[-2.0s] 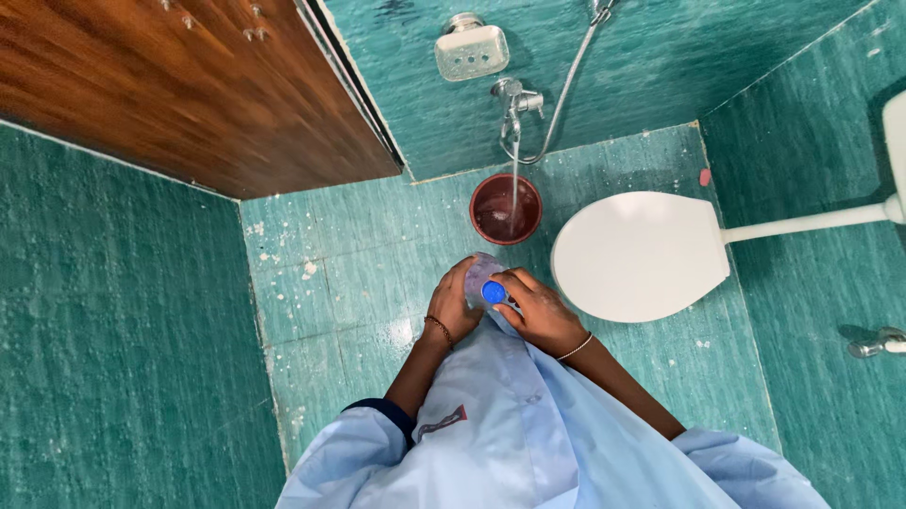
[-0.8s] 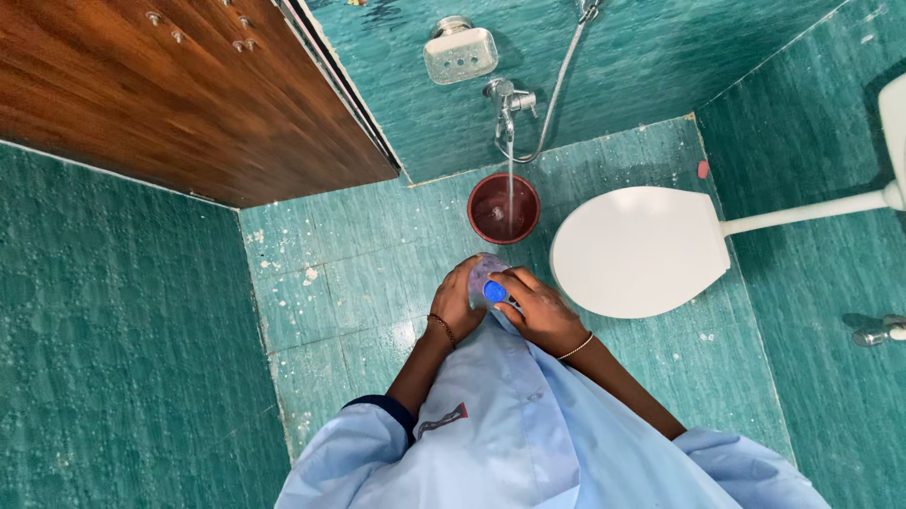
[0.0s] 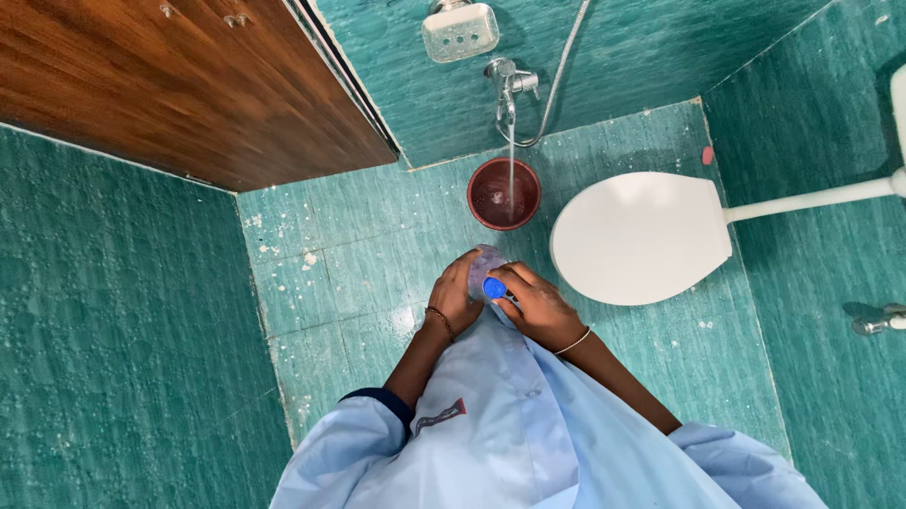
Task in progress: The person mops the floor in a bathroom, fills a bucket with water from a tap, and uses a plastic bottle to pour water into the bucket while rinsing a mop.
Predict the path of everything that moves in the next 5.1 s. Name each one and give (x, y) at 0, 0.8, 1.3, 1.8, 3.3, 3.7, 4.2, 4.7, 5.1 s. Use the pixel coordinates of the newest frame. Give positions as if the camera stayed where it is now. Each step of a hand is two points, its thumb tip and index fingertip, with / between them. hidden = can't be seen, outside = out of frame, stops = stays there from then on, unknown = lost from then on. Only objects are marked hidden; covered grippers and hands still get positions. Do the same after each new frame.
blue bottle cap: (493, 287) (492, 290) (498, 284) (500, 281) (491, 269) (491, 270) (496, 276) stops
left hand: (478, 301)/(477, 250) (478, 301)/(476, 251) (481, 299)/(484, 249) (483, 299)/(488, 245) (499, 282)/(501, 244) (498, 284)/(503, 248) (498, 289)/(508, 254) stops
right hand: (497, 302)/(490, 273) (497, 304)/(489, 275) (498, 296)/(496, 273) (500, 295)/(497, 270) (494, 284)/(486, 255) (495, 285)/(487, 259) (501, 292)/(492, 266) stops

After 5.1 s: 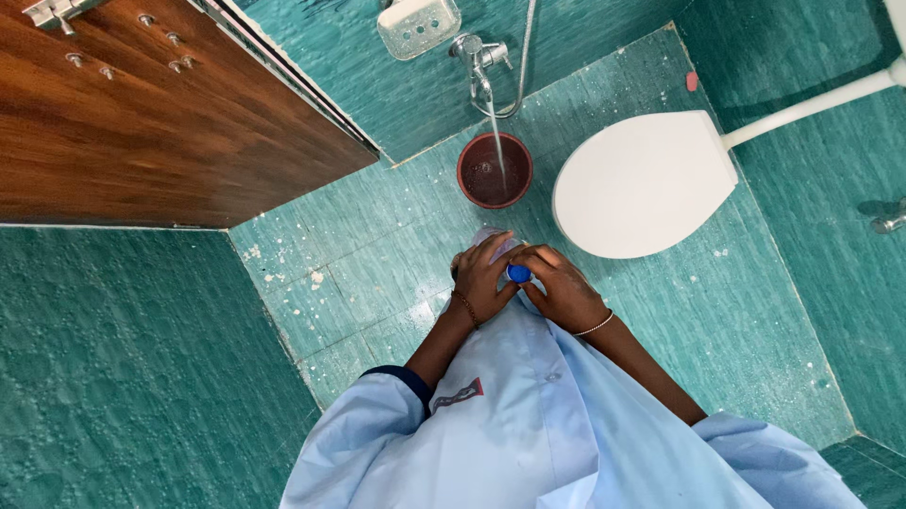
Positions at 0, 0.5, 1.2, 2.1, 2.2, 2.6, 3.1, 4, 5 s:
clear plastic bottle with purple liquid: (503, 254) (501, 252) (482, 248) (521, 223) (518, 221) (502, 207) (495, 201) (490, 198) (501, 206)
blue bottle cap: (518, 273) (516, 271) (495, 266) (533, 227) (529, 222) (507, 198) (498, 192) (491, 200) (501, 209)
left hand: (518, 283)/(522, 245) (516, 280)/(522, 243) (498, 277)/(499, 240) (537, 245)/(526, 216) (536, 240)/(523, 212) (518, 217)/(504, 194) (512, 209)/(495, 187) (503, 208)/(488, 186) (511, 215)/(497, 195)
right hand: (521, 287)/(511, 266) (521, 287)/(509, 265) (500, 278)/(489, 256) (543, 235)/(527, 219) (538, 228)/(522, 214) (516, 201)/(503, 188) (504, 193)/(495, 182) (500, 54)/(492, 40) (501, 42)/(492, 42)

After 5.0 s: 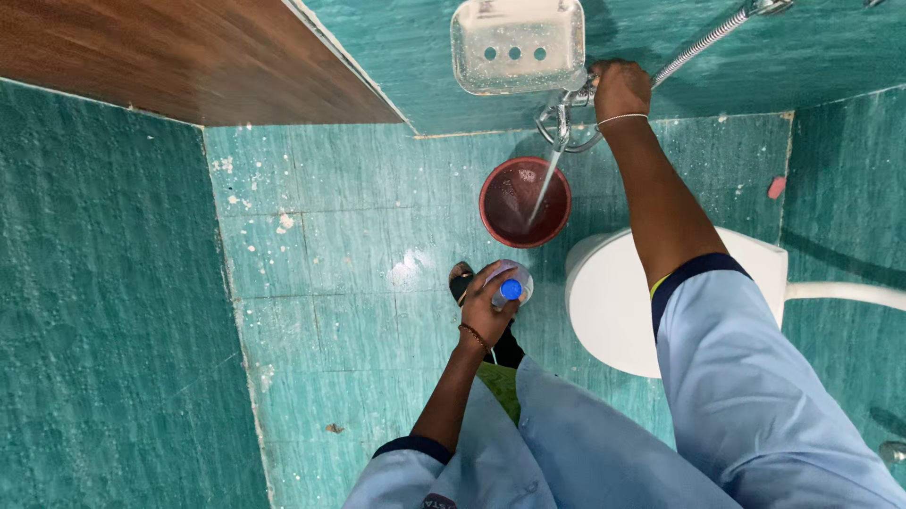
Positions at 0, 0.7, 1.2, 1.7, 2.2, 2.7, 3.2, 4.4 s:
clear plastic bottle with purple liquid: (511, 286) (509, 271) (496, 296) (517, 402) outside (506, 489) (483, 508) (463, 438)
blue bottle cap: (510, 290) (507, 279) (494, 313) (506, 436) outside (438, 488) outside (369, 437)
left hand: (518, 301)/(513, 271) (516, 292)/(512, 260) (509, 323)/(501, 291) (526, 455)/(513, 417) outside outside/(462, 454) outside/(443, 482) (386, 445)/(407, 418)
right hand: (604, 73)/(593, 67) (547, 212)/(540, 182) (517, 325)/(523, 282) (513, 417)/(523, 344) (501, 494)/(524, 422) (498, 474)/(555, 434) (474, 507)/(518, 433) (456, 474)/(499, 423)

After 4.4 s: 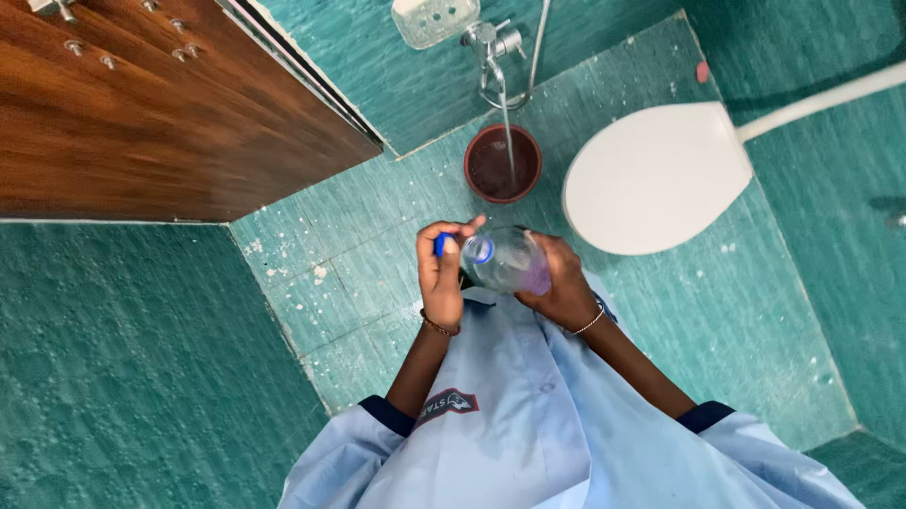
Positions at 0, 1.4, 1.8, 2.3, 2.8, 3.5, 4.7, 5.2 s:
clear plastic bottle with purple liquid: (510, 260) (521, 169) (532, 175) (593, 176) (588, 182) (590, 182) (580, 150) (502, 208)
blue bottle cap: (443, 245) (486, 164) (483, 165) (479, 215) (462, 229) (462, 227) (465, 223) (444, 216)
left hand: (455, 242)/(462, 226) (532, 155)/(511, 155) (530, 155)/(510, 154) (491, 201)/(477, 194) (469, 220)/(465, 214) (470, 216)/(470, 214) (472, 212)/(473, 203) (456, 203)/(438, 187)
right hand: (517, 292)/(527, 233) (499, 73)/(493, 65) (560, 201)/(522, 152) (598, 209)/(605, 148) (589, 212)/(602, 152) (590, 217)/(609, 160) (588, 200)/(605, 139) (526, 249)/(501, 179)

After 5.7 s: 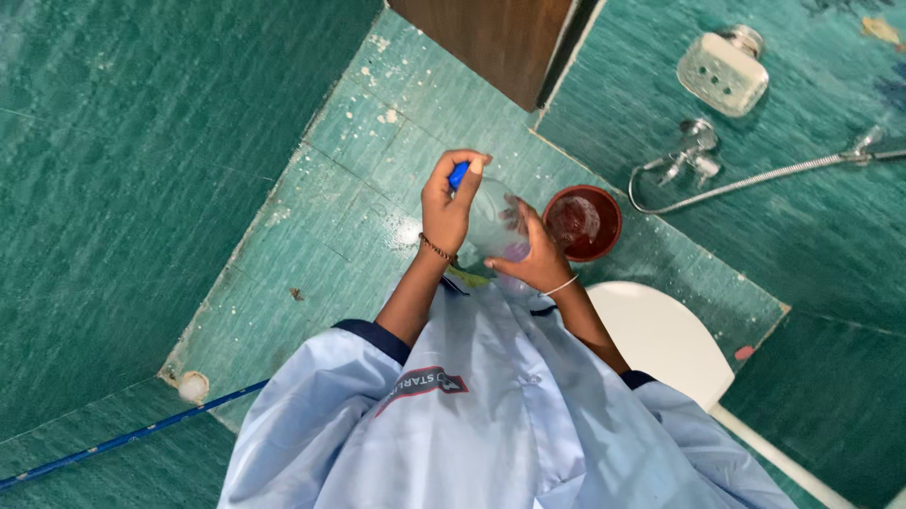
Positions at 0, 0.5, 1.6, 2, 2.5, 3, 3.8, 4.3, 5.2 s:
clear plastic bottle with purple liquid: (494, 226) (468, 246) (384, 203) (365, 147) (352, 103) (371, 99) (378, 94) stops
blue bottle cap: (460, 175) (376, 174) (243, 112) (256, 55) (313, 59) (350, 79) stops
left hand: (479, 166)/(482, 160) (402, 169)/(412, 195) (256, 139)/(266, 113) (276, 72)/(273, 46) (325, 77)/(316, 59) (351, 91)/(347, 75) (273, 98)/(270, 89) (186, 175)/(180, 169) (81, 437)/(71, 442)
right hand: (488, 259)/(518, 192) (465, 244)/(424, 196) (347, 165)/(313, 154) (331, 128)/(304, 98) (343, 93)/(327, 68) (349, 90)/(346, 64) (301, 129)/(285, 133) (237, 161)/(232, 170) (119, 404)/(127, 408)

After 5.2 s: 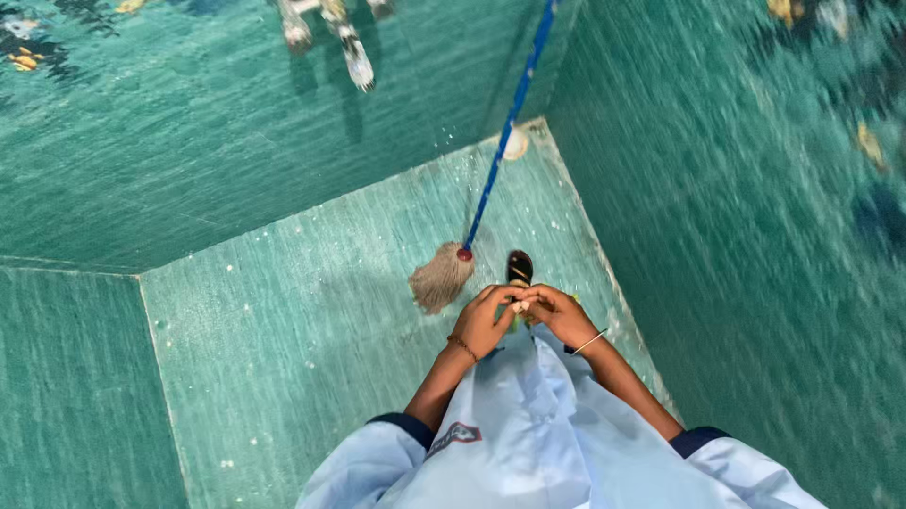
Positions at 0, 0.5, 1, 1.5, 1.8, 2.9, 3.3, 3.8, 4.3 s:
string mop with blue handle: (510, 124) (510, 124) outside outside (554, 5) (471, 151) (409, 237) (311, 394) outside
left hand: (517, 307)/(519, 291) (531, 144)/(525, 133) (546, 75)/(528, 58) (540, 105)/(524, 96) (537, 136)/(519, 128) (473, 223)/(452, 213) (443, 252)/(431, 255) (383, 362)/(386, 367) (361, 496)/(368, 498)
right hand: (527, 302)/(520, 296) (532, 154)/(526, 158) (533, 58)/(547, 49) (536, 70)/(541, 65) (521, 98)/(525, 91) (451, 209)/(450, 210) (406, 235)/(413, 235) (304, 366)/(306, 359) outside

